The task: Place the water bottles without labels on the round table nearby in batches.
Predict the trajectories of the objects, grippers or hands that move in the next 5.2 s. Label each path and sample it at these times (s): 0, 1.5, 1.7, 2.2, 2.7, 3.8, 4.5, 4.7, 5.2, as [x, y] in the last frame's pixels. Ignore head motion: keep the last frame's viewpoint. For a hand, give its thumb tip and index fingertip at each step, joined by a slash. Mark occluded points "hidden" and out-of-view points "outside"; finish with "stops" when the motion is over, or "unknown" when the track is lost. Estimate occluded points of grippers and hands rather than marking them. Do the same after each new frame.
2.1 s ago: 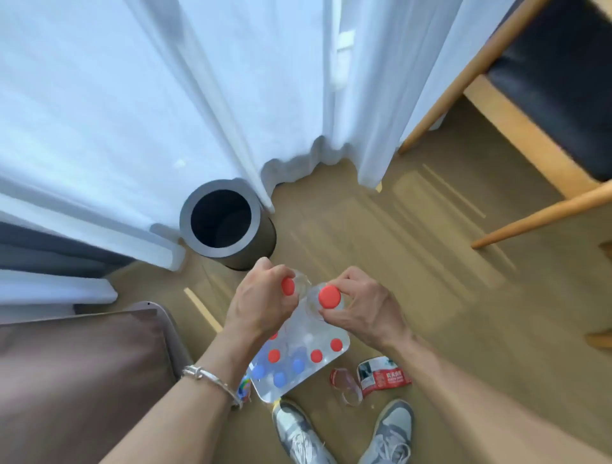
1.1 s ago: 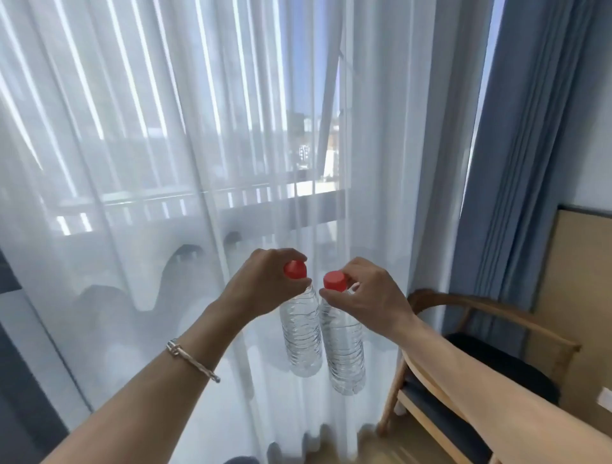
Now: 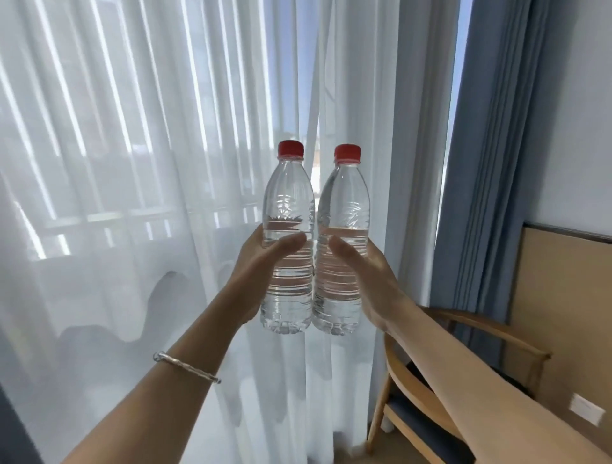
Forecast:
tall clear bottle with red cap: [288, 239] outside outside outside outside outside outside outside outside
tall clear bottle with red cap: [341, 241] hidden hidden outside outside outside outside outside outside
left hand: [308, 241]/[307, 224] outside outside outside outside outside outside outside outside
right hand: [331, 247]/[329, 232] outside outside outside outside outside outside outside outside

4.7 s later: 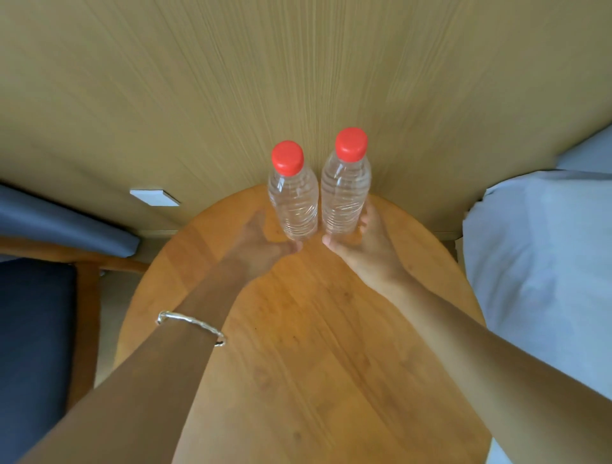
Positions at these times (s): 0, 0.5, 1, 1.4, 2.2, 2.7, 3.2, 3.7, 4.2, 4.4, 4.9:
right hand: [319, 237]/[353, 201] outside unknown

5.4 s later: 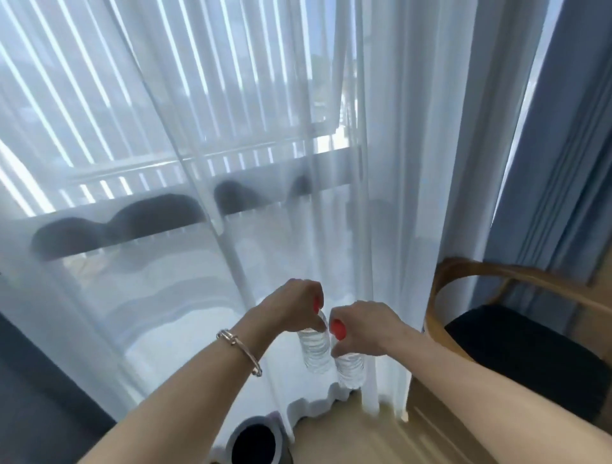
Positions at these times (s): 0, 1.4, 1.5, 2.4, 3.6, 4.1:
small clear bottle with red cap: [315, 340] [424, 412] [488, 446] hidden outside outside
small clear bottle with red cap: [349, 359] [495, 448] outside hidden outside outside
left hand: [323, 326]/[320, 307] [481, 352]/[473, 340] [548, 387]/[532, 375] unknown
right hand: [329, 350]/[333, 329] [473, 384]/[504, 370] [562, 424]/[598, 413] unknown

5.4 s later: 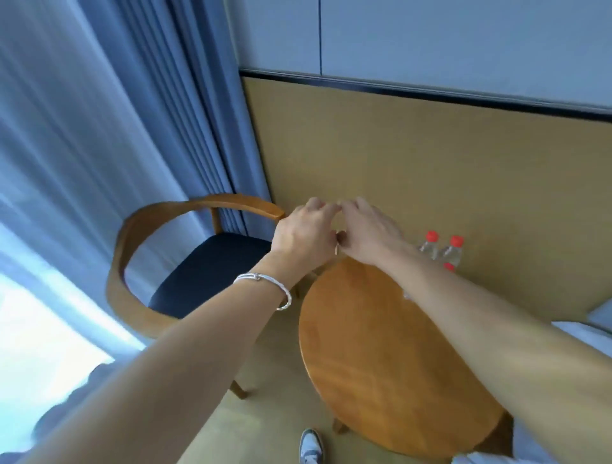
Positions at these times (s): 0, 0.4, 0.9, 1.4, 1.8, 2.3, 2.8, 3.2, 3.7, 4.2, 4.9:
left hand: [330, 228]/[340, 201] [119, 358]/[130, 314] unknown
right hand: [334, 230]/[337, 205] [121, 356]/[127, 319] unknown

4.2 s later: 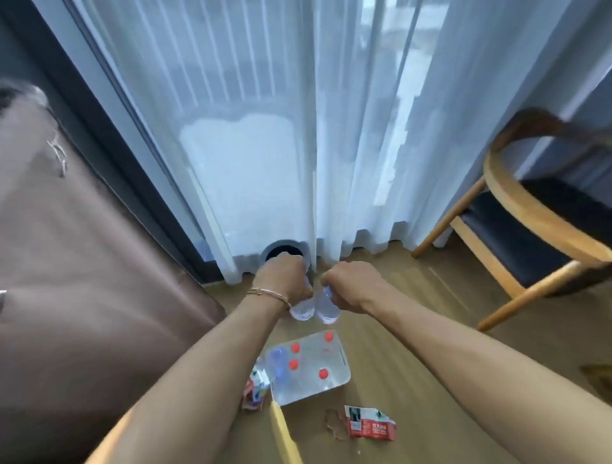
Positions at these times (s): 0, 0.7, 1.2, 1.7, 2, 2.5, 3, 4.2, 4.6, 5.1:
small bottle with blue cap: [302, 306] outside outside hidden hidden hidden hidden outside outside outside
small bottle with blue cap: [327, 305] outside hidden hidden hidden hidden hidden outside outside outside
left hand: [305, 281]/[298, 283] outside unknown
right hand: [338, 287]/[330, 285] outside unknown

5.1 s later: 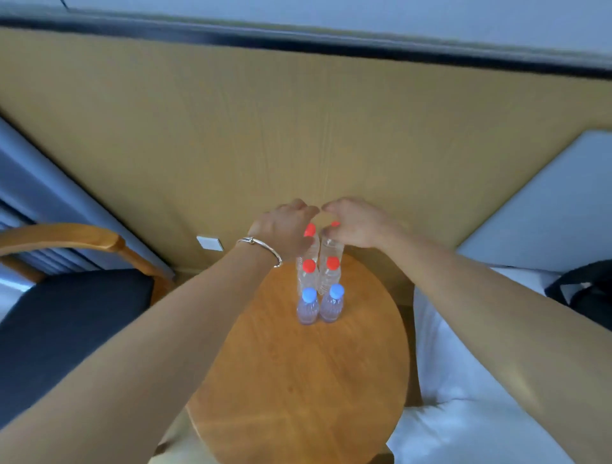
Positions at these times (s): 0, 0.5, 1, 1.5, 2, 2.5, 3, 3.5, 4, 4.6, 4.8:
left hand: [312, 236]/[318, 207] [230, 74]/[231, 12] outside unknown
right hand: [321, 233]/[322, 219] [226, 84]/[221, 38] outside unknown

